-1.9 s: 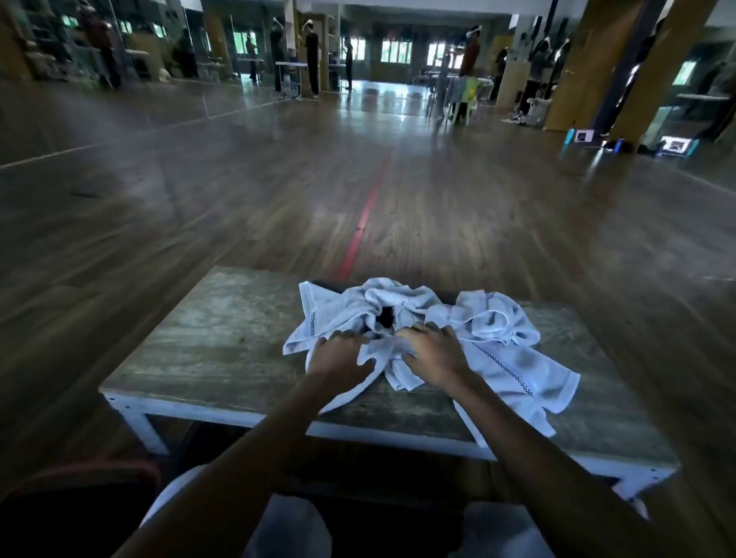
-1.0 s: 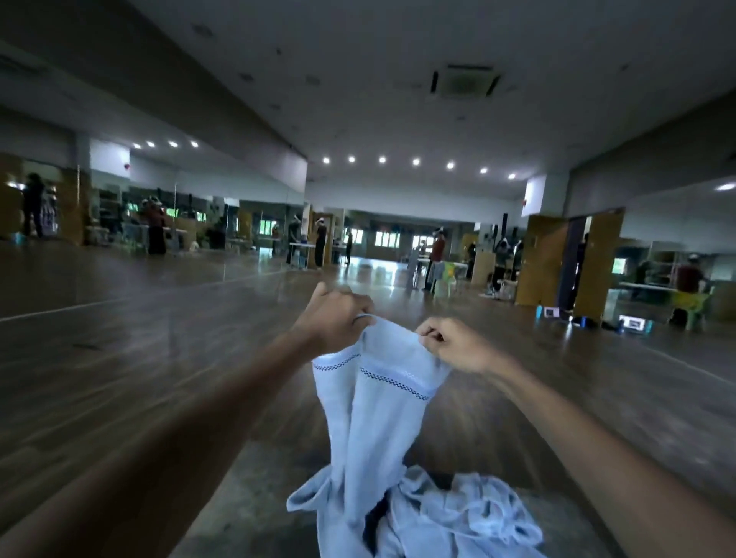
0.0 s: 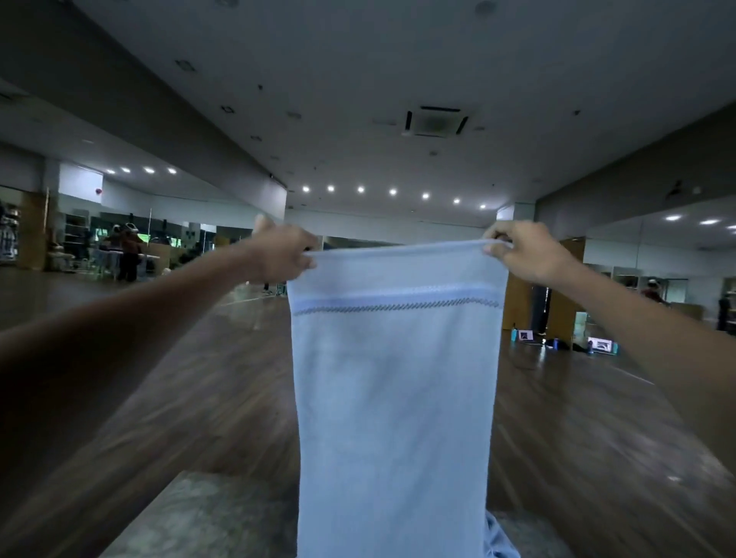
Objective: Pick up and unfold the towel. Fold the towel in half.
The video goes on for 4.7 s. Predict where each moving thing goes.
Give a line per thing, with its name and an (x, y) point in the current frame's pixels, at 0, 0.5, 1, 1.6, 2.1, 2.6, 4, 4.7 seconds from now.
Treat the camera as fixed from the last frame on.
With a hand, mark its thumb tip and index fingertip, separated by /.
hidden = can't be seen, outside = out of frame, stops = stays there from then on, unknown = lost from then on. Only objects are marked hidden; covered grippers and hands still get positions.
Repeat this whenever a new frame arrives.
white towel with checkered stripe: (394, 408) (378, 386) (376, 282) (365, 485) outside outside (410, 410) (382, 487)
left hand: (319, 256)/(311, 262) (299, 265)/(288, 266) (292, 100)/(299, 110) unknown
right hand: (483, 244)/(483, 249) (487, 257)/(483, 263) (509, 147)/(505, 144) unknown

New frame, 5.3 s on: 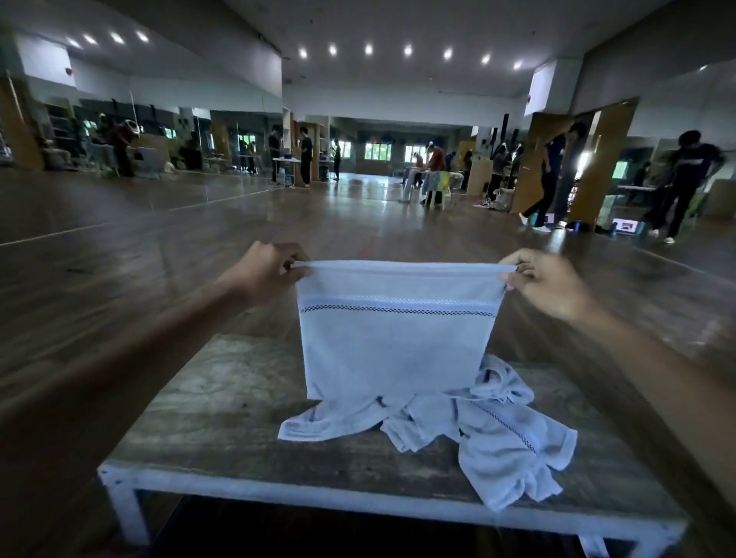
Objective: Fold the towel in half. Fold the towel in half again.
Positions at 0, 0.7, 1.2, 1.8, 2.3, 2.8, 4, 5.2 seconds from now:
white towel with checkered stripe: (397, 331) (391, 471) (391, 460) (398, 370) (413, 253) (383, 390) (382, 454) (351, 457)
left hand: (306, 270)/(302, 265) (302, 455)/(308, 452) (314, 425)/(310, 423) (305, 344)/(300, 339) (281, 194)/(278, 188) (287, 331)/(289, 323) (339, 464)/(329, 442) (301, 468)/(290, 476)
right hand: (504, 276)/(497, 275) (483, 461)/(478, 456) (454, 419)/(448, 412) (506, 358)/(491, 353) (541, 219)/(542, 210) (485, 355)/(482, 351) (412, 463)/(432, 428) (319, 406)/(314, 411)

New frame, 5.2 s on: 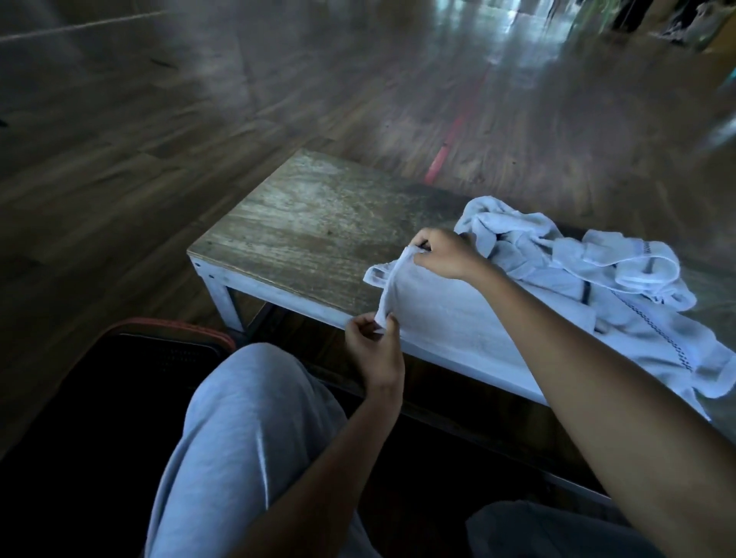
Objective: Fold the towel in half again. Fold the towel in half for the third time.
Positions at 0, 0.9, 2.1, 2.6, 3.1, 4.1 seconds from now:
white towel with checkered stripe: (449, 316) (542, 337) (607, 304) (512, 341) (504, 313) (498, 315)
left hand: (391, 314)/(378, 317) (539, 287)/(528, 263) (597, 241)/(579, 236) (483, 292)/(459, 304) (458, 270)/(453, 274) (464, 337)/(439, 341)
right hand: (418, 253)/(411, 257) (581, 310)/(576, 296) (640, 273)/(647, 257) (567, 306)/(558, 299) (534, 292)/(530, 272) (486, 313)/(494, 286)

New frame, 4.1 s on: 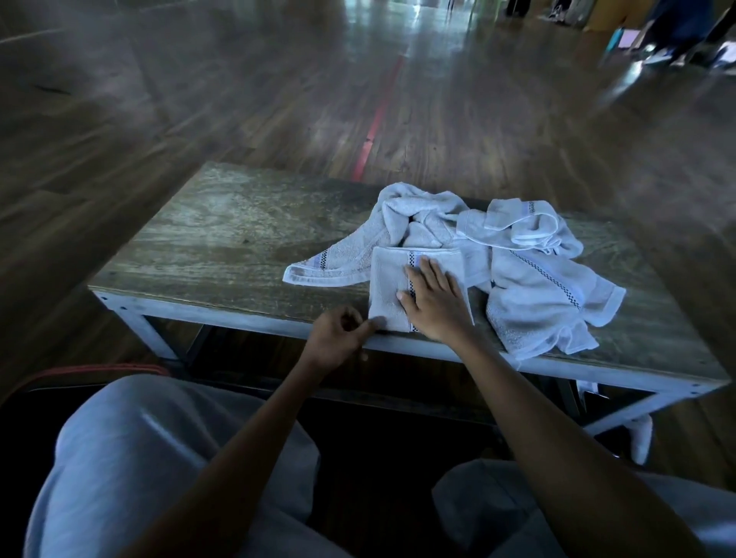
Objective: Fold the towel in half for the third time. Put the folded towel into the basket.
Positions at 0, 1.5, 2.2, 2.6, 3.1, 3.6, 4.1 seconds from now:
white towel with checkered stripe: (412, 290) (422, 291) (422, 293) (415, 292) (418, 291) (428, 287) (248, 172)
left hand: (381, 317)/(360, 326) (441, 295)/(440, 263) (443, 295)/(444, 264) (407, 289)/(401, 259) (392, 271)/(373, 253) (389, 265)/(384, 265) (194, 102)/(182, 85)
right hand: (402, 291)/(408, 265) (454, 323)/(457, 330) (456, 329)/(467, 340) (424, 282)/(435, 259) (445, 276)/(469, 277) (463, 263)/(468, 267) (374, 97)/(380, 123)

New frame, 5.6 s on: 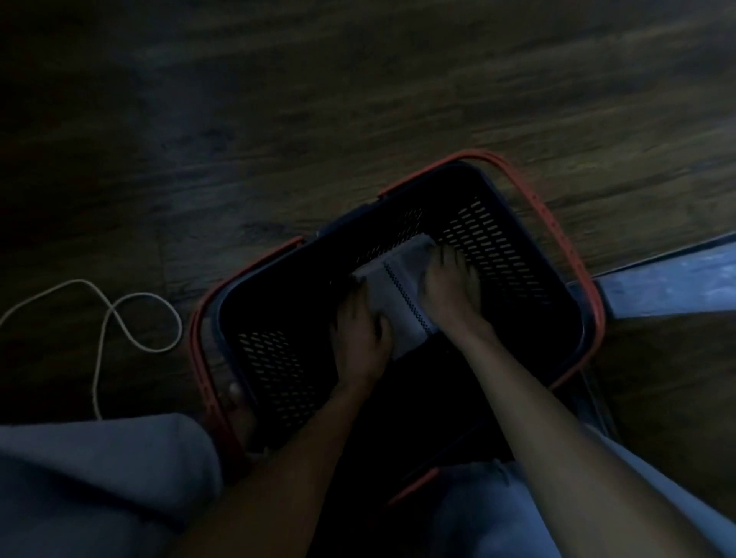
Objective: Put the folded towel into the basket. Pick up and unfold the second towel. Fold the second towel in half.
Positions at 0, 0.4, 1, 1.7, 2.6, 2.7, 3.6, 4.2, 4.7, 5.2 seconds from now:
white towel with checkered stripe: (398, 297) (398, 283) outside hidden hidden hidden hidden hidden hidden hidden

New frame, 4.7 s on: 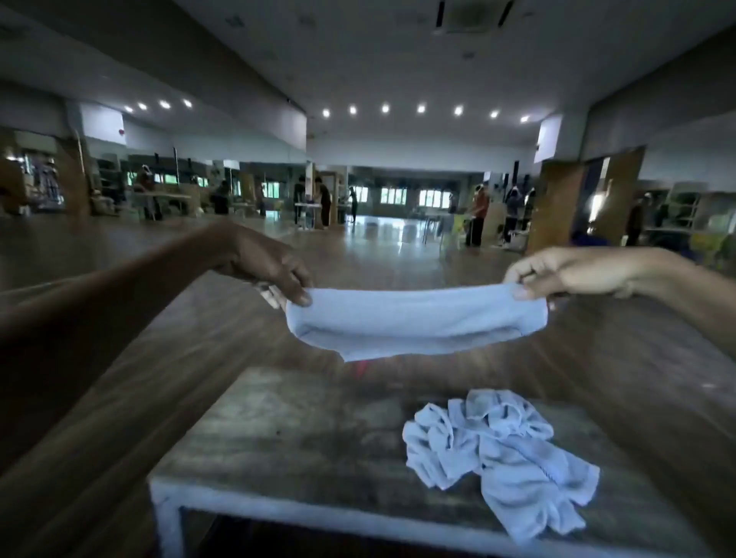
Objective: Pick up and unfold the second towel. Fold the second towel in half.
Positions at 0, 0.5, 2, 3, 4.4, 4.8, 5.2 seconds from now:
white towel with checkered stripe: (407, 381) (399, 507) (370, 447) (369, 461) (370, 294) (407, 268) (416, 335)

